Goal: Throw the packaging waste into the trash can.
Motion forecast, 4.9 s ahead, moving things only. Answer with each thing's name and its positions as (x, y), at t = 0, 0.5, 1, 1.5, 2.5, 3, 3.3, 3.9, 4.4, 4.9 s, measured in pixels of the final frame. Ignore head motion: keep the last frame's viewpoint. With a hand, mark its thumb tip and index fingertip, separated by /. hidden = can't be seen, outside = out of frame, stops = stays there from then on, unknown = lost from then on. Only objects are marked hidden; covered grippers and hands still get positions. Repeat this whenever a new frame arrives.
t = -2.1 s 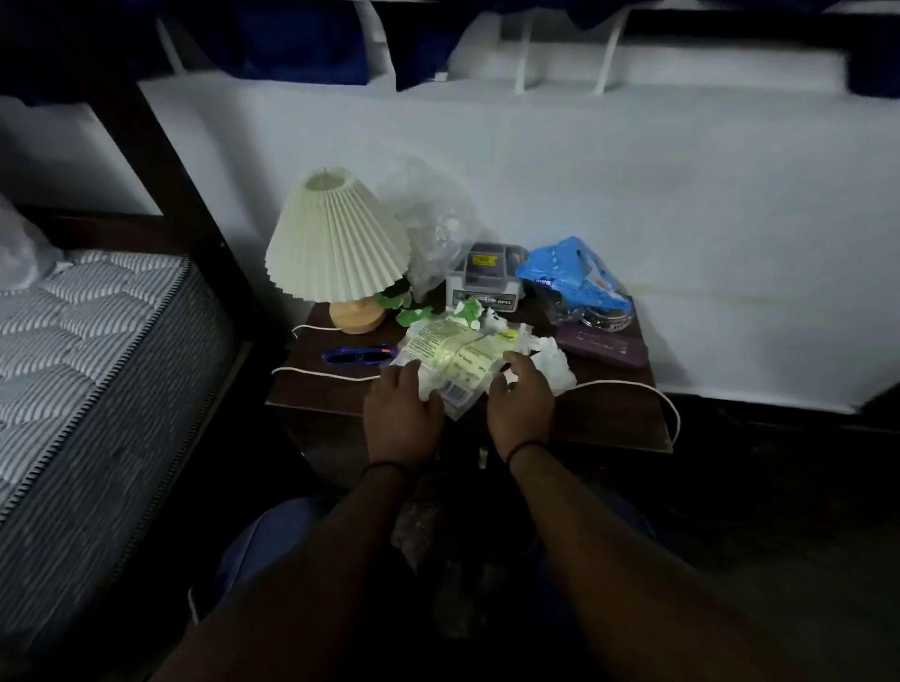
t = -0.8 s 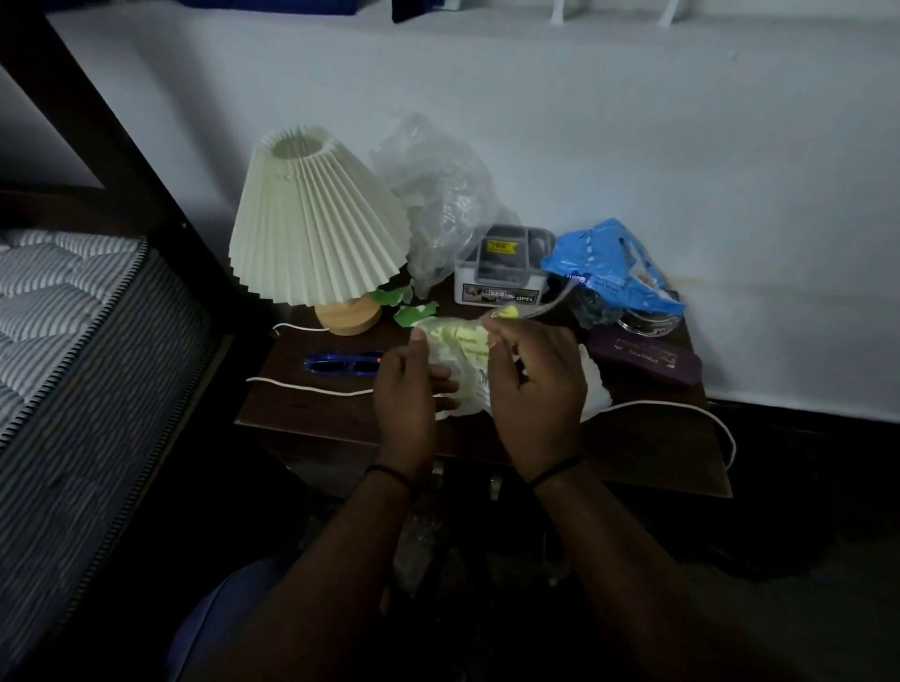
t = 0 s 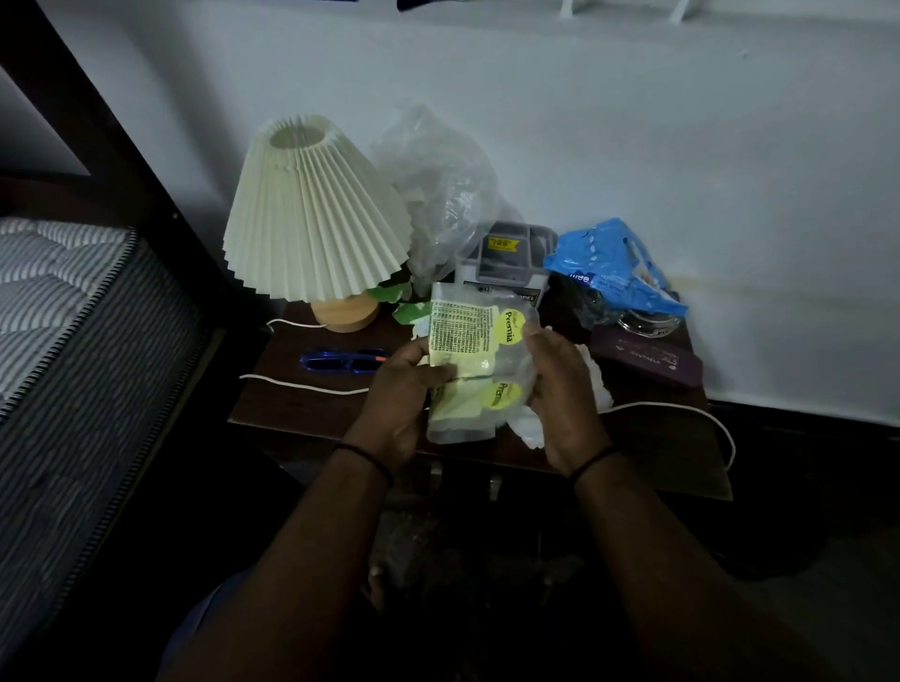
clear packet with pale yellow label: (478, 363) (482, 368) (468, 385) (465, 382) (744, 373) (839, 485) (730, 484) hidden hidden hidden
blue plastic wrapper: (613, 266) (613, 266) (613, 266) (613, 266) (613, 266) (613, 266) (613, 266) (606, 259) (611, 233) (515, 297)
left hand: (454, 372)/(460, 346) (459, 365)/(465, 340) (428, 336)/(449, 350) (451, 367)/(455, 359) (638, 366)/(633, 376) (800, 423)/(798, 442) (736, 402)/(737, 414) (571, 337)/(579, 336) (522, 336)/(537, 341) (505, 329)/(473, 309)
right hand: (523, 332)/(514, 330) (492, 369)/(488, 341) (522, 385)/(494, 373) (499, 365)/(500, 347) (778, 358)/(792, 345) (865, 474)/(873, 470) (763, 465)/(799, 457) (645, 314)/(636, 303) (623, 295)/(615, 270) (587, 302)/(613, 296)

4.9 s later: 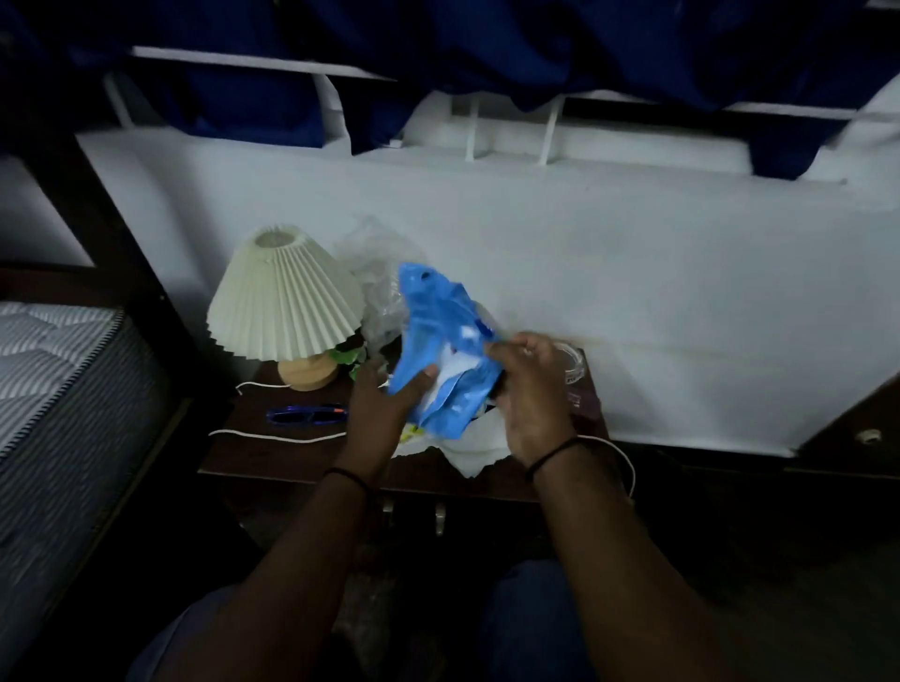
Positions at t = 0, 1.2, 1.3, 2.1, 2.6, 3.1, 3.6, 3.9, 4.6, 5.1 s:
blue plastic wrapper: (443, 352) (370, 424) (370, 425) (382, 421) (390, 426) (389, 424) (371, 402) (413, 407) (515, 389) (646, 400)
crumpled white paper scrap: (453, 386) (453, 386) (453, 386) (383, 382) (400, 395) (398, 394) (377, 380) (414, 388) (534, 373) (671, 394)
white and green paper scrap: (475, 391) (475, 391) (475, 391) (475, 391) (451, 386) (465, 373) (384, 362) (426, 374) (556, 368) hidden
left hand: (431, 371)/(409, 360) (364, 399)/(365, 383) (367, 399)/(366, 382) (379, 387)/(384, 380) (377, 404)/(375, 386) (378, 402)/(378, 384) (375, 388)/(390, 376) (411, 394)/(410, 378) (524, 390)/(523, 348) (654, 392)/(660, 352)
right hand: (484, 348)/(500, 343) (470, 397)/(480, 378) (478, 390)/(481, 379) (391, 392)/(378, 376) (449, 394)/(451, 361) (459, 374)/(459, 364) (393, 390)/(379, 359) (418, 394)/(434, 374) (534, 395)/(530, 369) (691, 358)/(673, 371)

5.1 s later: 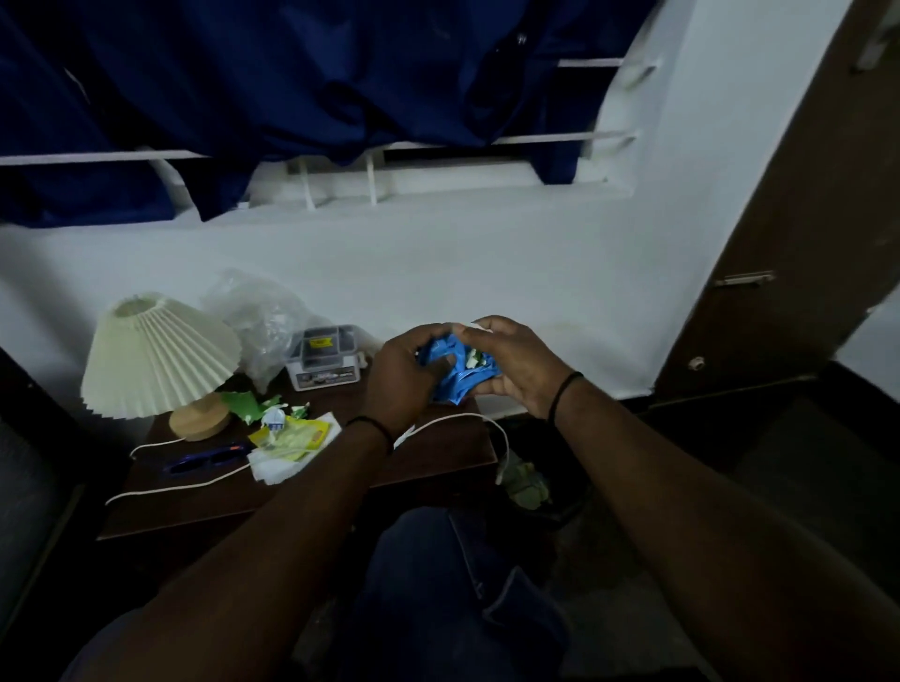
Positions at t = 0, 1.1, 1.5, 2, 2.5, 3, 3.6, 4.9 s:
blue plastic wrapper: (458, 368) (536, 441) (527, 486) stops
yellow sachet: (291, 436) (291, 436) (291, 436) (291, 436) (276, 435) (266, 436) (269, 394) (236, 449)
small green and white torn wrapper: (277, 416) (277, 416) (277, 416) (277, 416) (277, 416) (277, 416) hidden (296, 410)
left hand: (448, 360)/(448, 331) (510, 407)/(519, 410) (482, 398)/(491, 404) (343, 420)/(344, 429) (225, 435)/(236, 439) (221, 440)/(224, 440) (216, 440)/(221, 440) (213, 448)/(217, 441)
right hand: (454, 329)/(456, 342) (534, 450)/(545, 421) (537, 436)/(542, 409) (423, 385)/(421, 371) (289, 431)/(293, 420) (261, 445)/(279, 436) (270, 399)/(280, 403) (279, 416)/(283, 400)

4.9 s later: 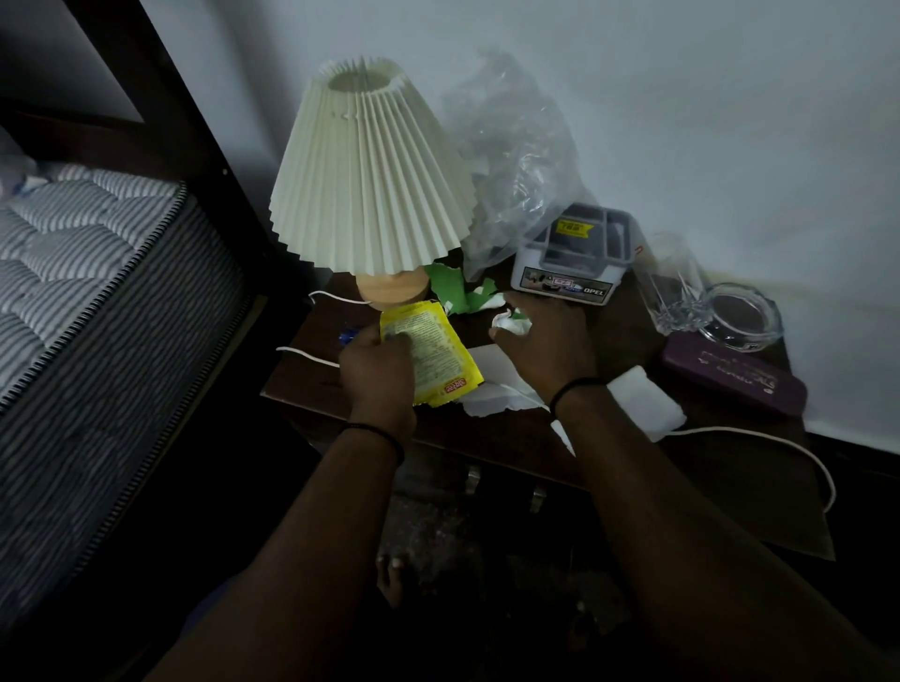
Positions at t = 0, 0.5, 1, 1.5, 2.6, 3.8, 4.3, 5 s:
yellow sachet: (430, 353) (436, 356) (455, 356) (452, 360) (446, 355) outside outside outside
small green and white torn wrapper: (512, 322) (512, 333) (470, 334) (437, 337) (434, 340) hidden hidden hidden
green torn wrapper piece: (458, 290) (458, 290) (458, 290) (458, 290) (469, 305) outside outside hidden
left hand: (403, 340)/(412, 336) (412, 344)/(418, 328) (428, 338)/(439, 329) (437, 349)/(434, 340) (427, 341)/(428, 330) outside outside outside
right hand: (494, 326)/(501, 301) (533, 327)/(521, 322) (475, 326)/(473, 319) (471, 329)/(459, 323) (493, 322)/(484, 307) outside outside outside

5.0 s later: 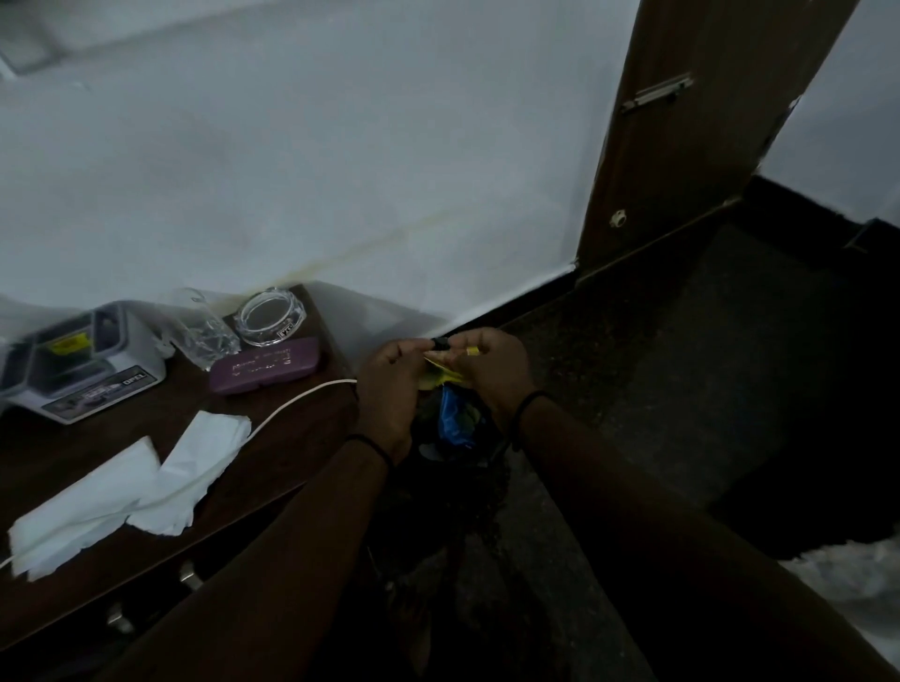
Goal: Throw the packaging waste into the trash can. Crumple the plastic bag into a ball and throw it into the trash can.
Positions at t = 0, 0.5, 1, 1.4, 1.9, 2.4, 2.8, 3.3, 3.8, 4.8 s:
yellow sachet: (447, 366) (439, 374) (457, 368) (458, 395) (467, 420) stops
left hand: (423, 358)/(432, 349) (428, 363)/(415, 358) (407, 353)/(444, 361) (403, 354)/(414, 355) (358, 358)/(371, 357) (86, 443)/(105, 437) outside outside outside/(31, 498) outside/(28, 500)
right hand: (444, 359)/(452, 349) (438, 362)/(456, 369) (453, 371)/(453, 359) (454, 401)/(466, 367) (447, 384)/(439, 380) (226, 389)/(232, 394) (77, 450)/(77, 457) (135, 388)/(137, 382) (135, 390)/(129, 365) (147, 388)/(149, 382)

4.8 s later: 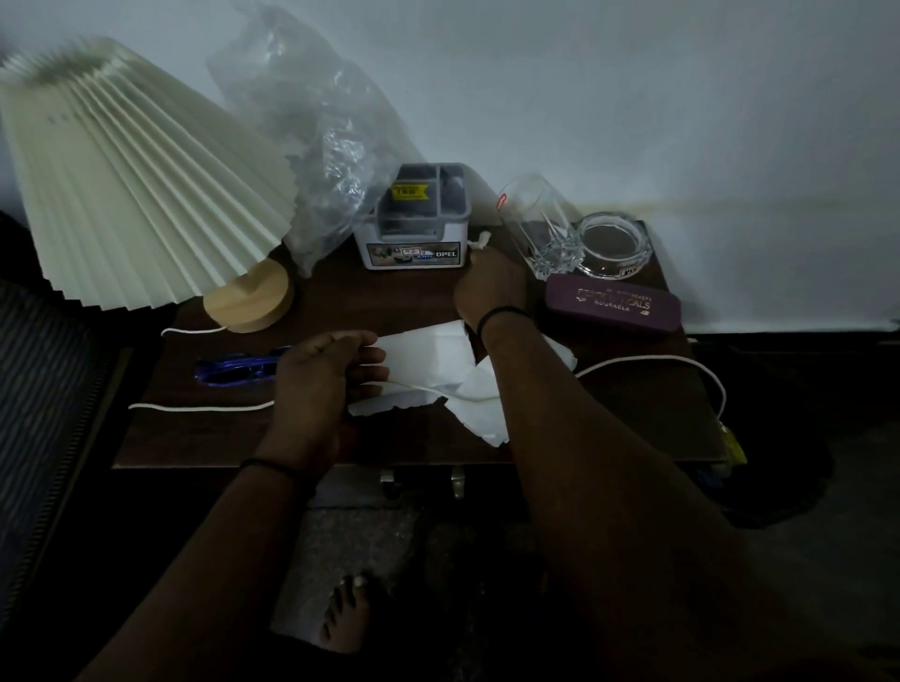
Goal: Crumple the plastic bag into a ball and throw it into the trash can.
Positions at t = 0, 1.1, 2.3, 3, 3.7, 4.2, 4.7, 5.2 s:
clear plastic bag: (318, 134) (318, 134) (391, 159) (418, 313) (424, 317) (450, 306) (401, 281) (566, 298)
left hand: (352, 339)/(376, 338) (318, 335)/(326, 328) (327, 334)/(335, 326) (356, 307)/(344, 319) (380, 338)/(370, 301) (454, 328)/(431, 282) (369, 313)/(370, 281) (550, 299)/(589, 284)
right hand: (476, 270)/(469, 264) (333, 236)/(321, 208) (428, 160)/(438, 139) (455, 298)/(429, 284) (404, 266)/(394, 274) (461, 258)/(449, 278) (407, 287)/(416, 206) (627, 348)/(593, 277)

